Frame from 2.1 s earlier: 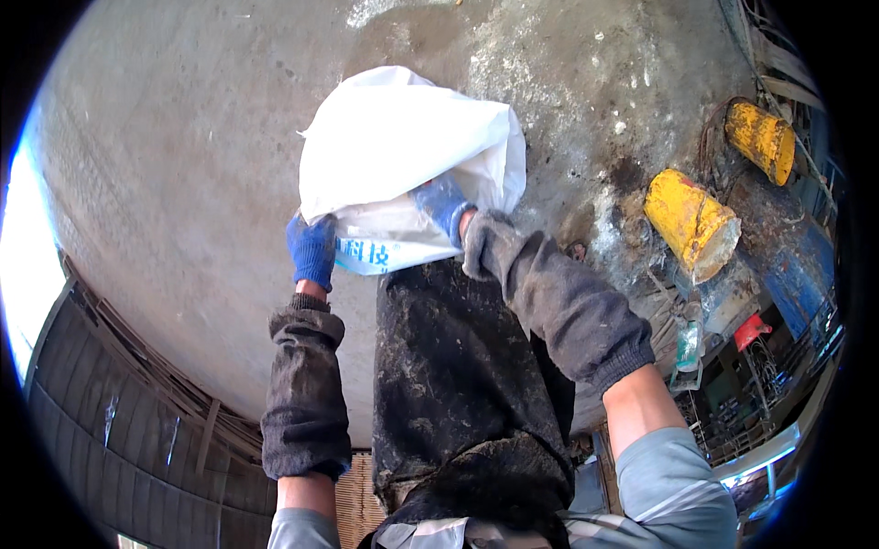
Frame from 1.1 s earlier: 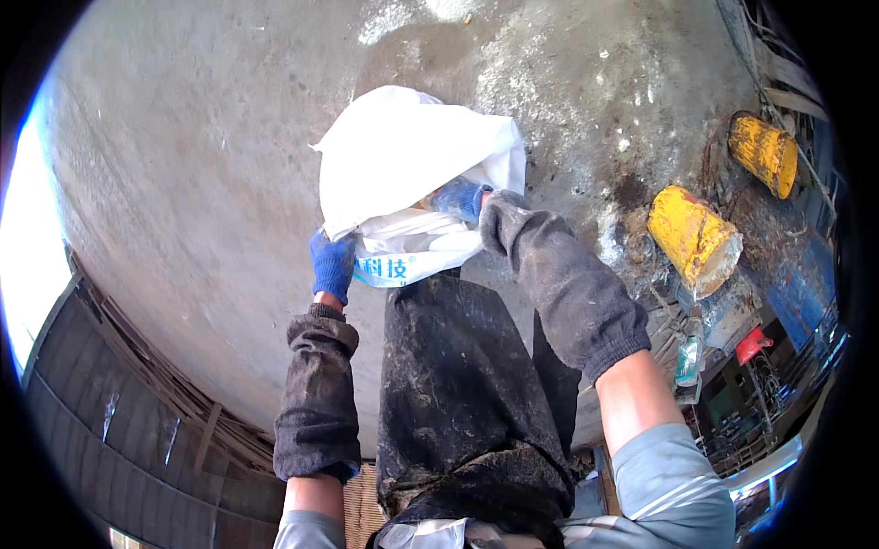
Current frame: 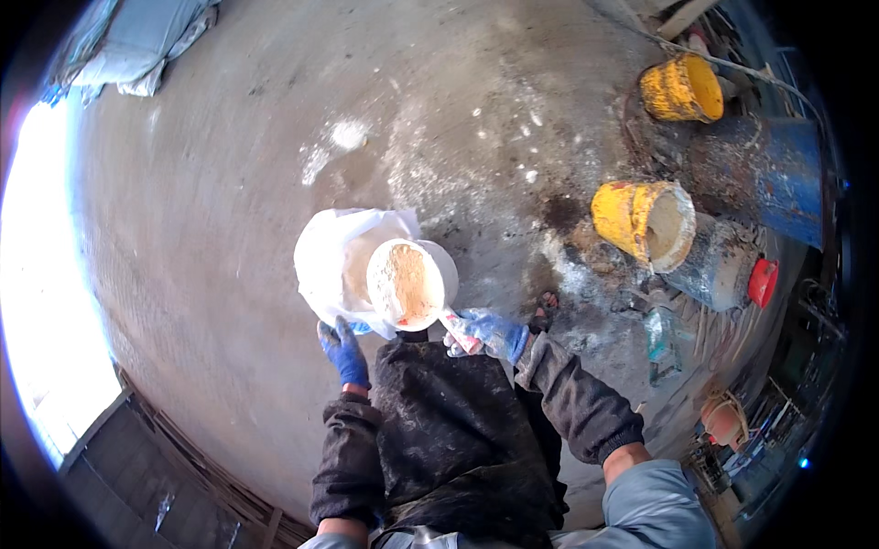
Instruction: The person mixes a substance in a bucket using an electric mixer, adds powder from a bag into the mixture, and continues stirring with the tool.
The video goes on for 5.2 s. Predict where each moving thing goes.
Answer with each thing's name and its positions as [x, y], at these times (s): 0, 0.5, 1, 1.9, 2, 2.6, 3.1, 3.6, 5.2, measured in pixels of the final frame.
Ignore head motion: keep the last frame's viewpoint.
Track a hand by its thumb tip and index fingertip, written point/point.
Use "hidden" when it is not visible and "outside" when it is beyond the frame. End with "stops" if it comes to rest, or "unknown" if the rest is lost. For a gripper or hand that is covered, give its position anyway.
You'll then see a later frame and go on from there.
white woven powder bag: [350, 268] [363, 252] stops
white scoop with red handle: [413, 285] [658, 249] [694, 235] [729, 252] [713, 248] [358, 266] stops
green electric paddle mixer: [661, 334] [661, 334] [661, 334] [661, 334] [661, 334] [661, 334] [661, 334] [628, 326] [673, 338]
left hand: [339, 319]/[330, 314] [399, 322]/[384, 316] [429, 351]/[424, 349] [397, 342]/[395, 338] [399, 347]/[394, 342] [384, 393]/[387, 392] [597, 343]/[592, 305] [619, 330]/[611, 321] [653, 322]/[646, 308]
right hand: [459, 321]/[448, 325] [675, 308]/[668, 301] [686, 280]/[701, 271] [702, 286]/[716, 281] [689, 286]/[693, 284] [392, 333]/[397, 321] [684, 346]/[700, 323] [643, 321]/[642, 319] [695, 332]/[692, 330]

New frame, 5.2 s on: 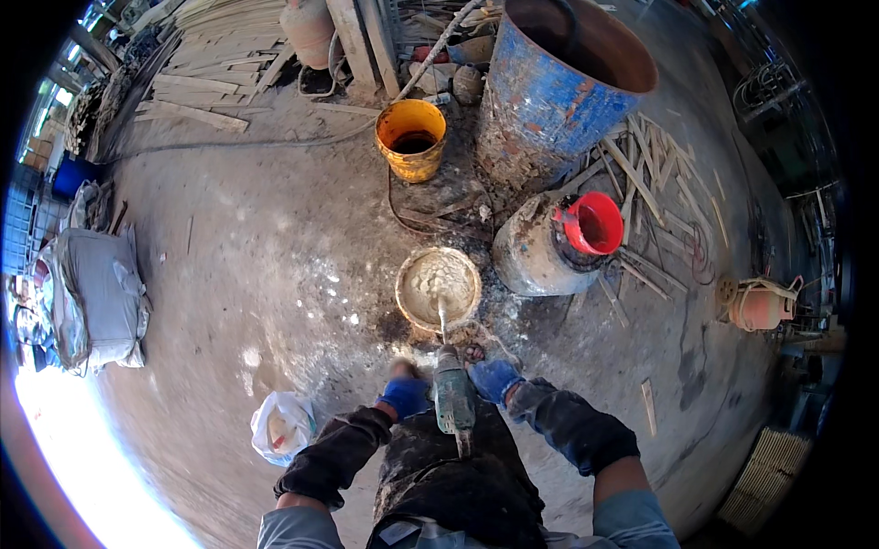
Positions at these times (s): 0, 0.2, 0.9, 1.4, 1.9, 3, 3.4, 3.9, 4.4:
green electric paddle mixer: [453, 391] [450, 390] [444, 384] [432, 372] [433, 365] [458, 359] [465, 370] [477, 380] [469, 389]
left hand: [428, 389]/[420, 381] [425, 386]/[420, 376] [420, 384]/[413, 373] [408, 378]/[401, 370] [410, 369]/[401, 361] [435, 368]/[426, 361] [443, 382]/[435, 375] [455, 394]/[448, 384] [447, 399]/[440, 391]
right hand: [472, 374]/[475, 371] [471, 371]/[473, 366] [461, 376]/[468, 369] [454, 371]/[455, 357] [457, 363]/[457, 348] [480, 345]/[482, 339] [485, 352]/[487, 348] [493, 357]/[495, 352] [488, 367]/[488, 362]

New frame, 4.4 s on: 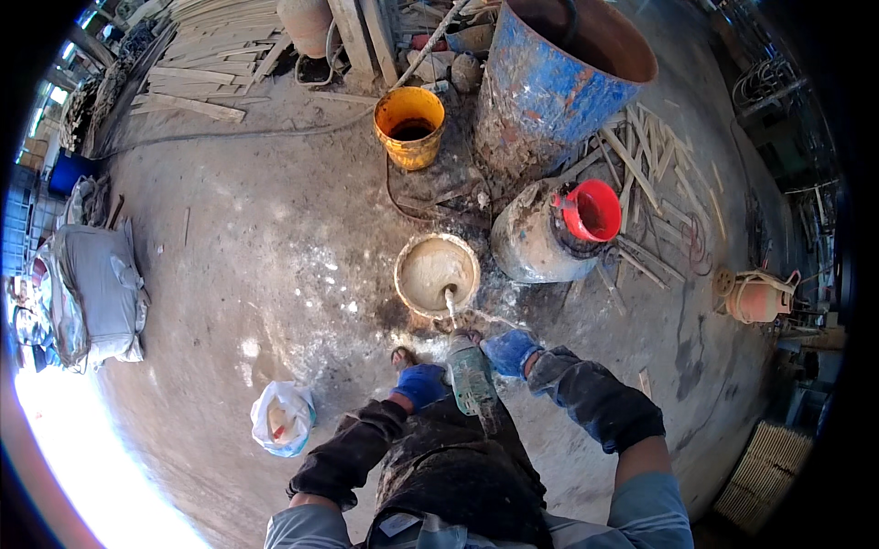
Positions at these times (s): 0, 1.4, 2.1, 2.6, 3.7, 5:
green electric paddle mixer: [470, 375] [440, 362] [454, 349] [456, 359] [471, 370] [495, 398]
left hand: [448, 385]/[441, 376] [417, 370]/[406, 360] [430, 353]/[418, 347] [429, 365]/[422, 358] [441, 373]/[436, 364] [465, 392]/[458, 387]
right hand: [488, 352]/[489, 347] [463, 355]/[463, 342] [473, 344]/[473, 323] [477, 346]/[479, 337] [493, 355]/[496, 349] [505, 388]/[506, 380]

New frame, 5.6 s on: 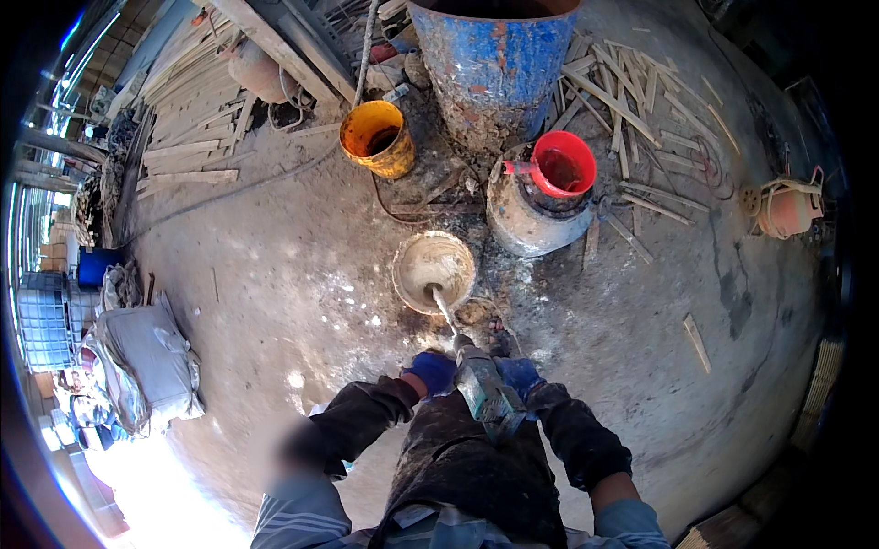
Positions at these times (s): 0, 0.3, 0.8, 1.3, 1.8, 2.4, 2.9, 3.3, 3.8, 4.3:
green electric paddle mixer: [482, 384] [477, 384] [469, 380] [458, 374] [450, 366] [448, 362] [455, 363] [463, 371] [468, 380] [453, 385]
left hand: [456, 372]/[448, 368] [460, 360]/[444, 368] [441, 371]/[434, 367] [429, 364]/[424, 361] [420, 356]/[414, 354] [416, 351]/[412, 349] [425, 350]/[421, 349] [432, 363]/[428, 358] [439, 379]/[435, 369] [422, 387]/[419, 378]
right hand: [492, 371]/[494, 366] [485, 373]/[488, 367] [478, 373]/[483, 367] [474, 368]/[474, 364] [468, 364]/[468, 359] [467, 360]/[469, 356] [475, 362]/[478, 357] [479, 366]/[485, 362] [486, 371]/[492, 369] [469, 379]/[474, 374]

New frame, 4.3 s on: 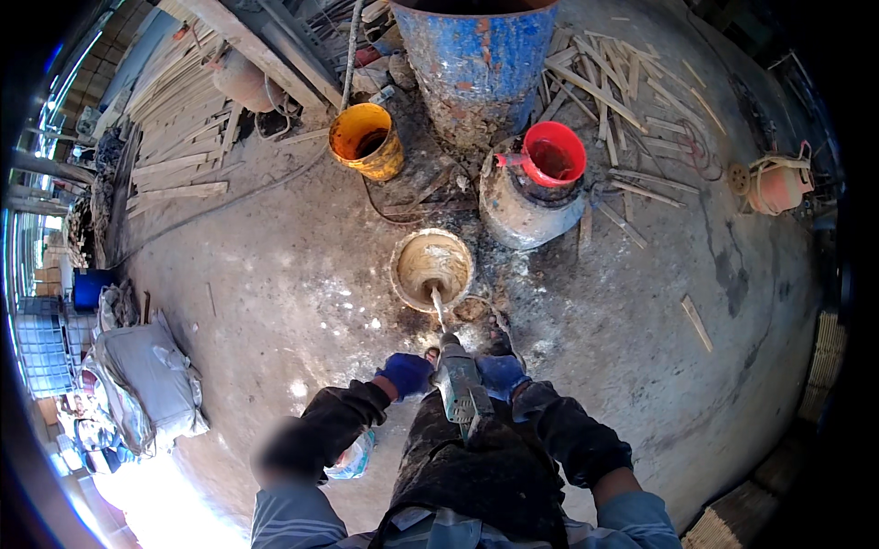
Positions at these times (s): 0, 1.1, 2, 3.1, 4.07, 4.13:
green electric paddle mixer: [459, 380] [462, 359] [447, 371] [462, 375] [447, 370] [448, 369]
left hand: [428, 385]/[424, 377] [431, 363]/[425, 355] [420, 374]/[411, 368] [438, 386]/[427, 377] [423, 381]/[413, 375] [425, 377]/[415, 371]
right hand: [474, 373]/[478, 368] [482, 350]/[487, 348] [466, 363]/[469, 354] [479, 360]/[483, 356] [461, 360]/[468, 353] [463, 355]/[470, 348]

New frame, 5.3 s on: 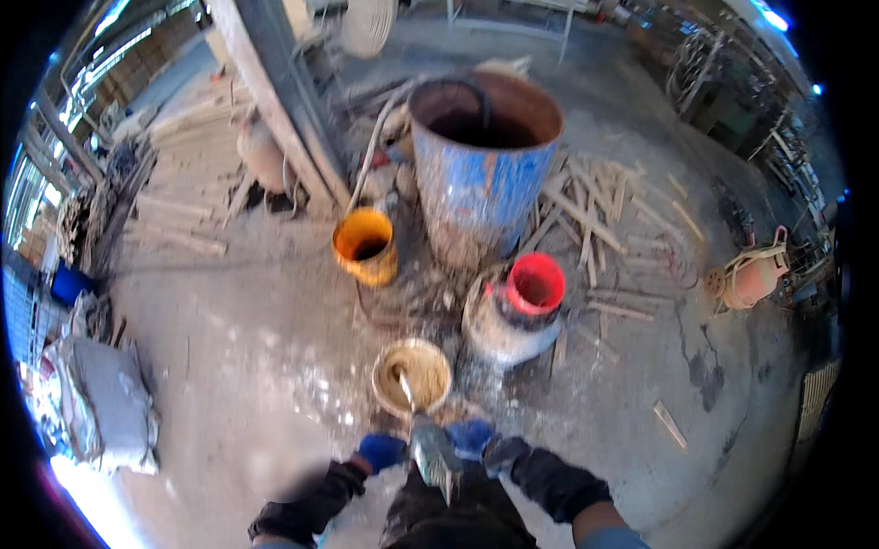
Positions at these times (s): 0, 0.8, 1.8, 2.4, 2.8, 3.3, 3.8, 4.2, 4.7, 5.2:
green electric paddle mixer: [431, 450] [455, 469] [443, 452] [483, 466] [516, 476] [560, 470] [572, 443] [567, 441] [588, 435] [592, 424]
left hand: [409, 458]/[400, 451] [433, 476]/[422, 469] [417, 455]/[408, 446] [452, 465]/[447, 459] [496, 451]/[495, 434] [486, 417]/[491, 418] [508, 418]/[513, 420] [505, 422]/[509, 423] [505, 425]/[510, 426] [513, 410]/[519, 411]
right hand: [447, 440]/[445, 433] [468, 456]/[469, 448] [457, 443]/[457, 437] [494, 452]/[494, 445] [506, 470]/[504, 463] [535, 483]/[533, 480] [566, 458]/[561, 459] [563, 454]/[558, 457] [579, 446]/[575, 449] [582, 428]/[577, 430]

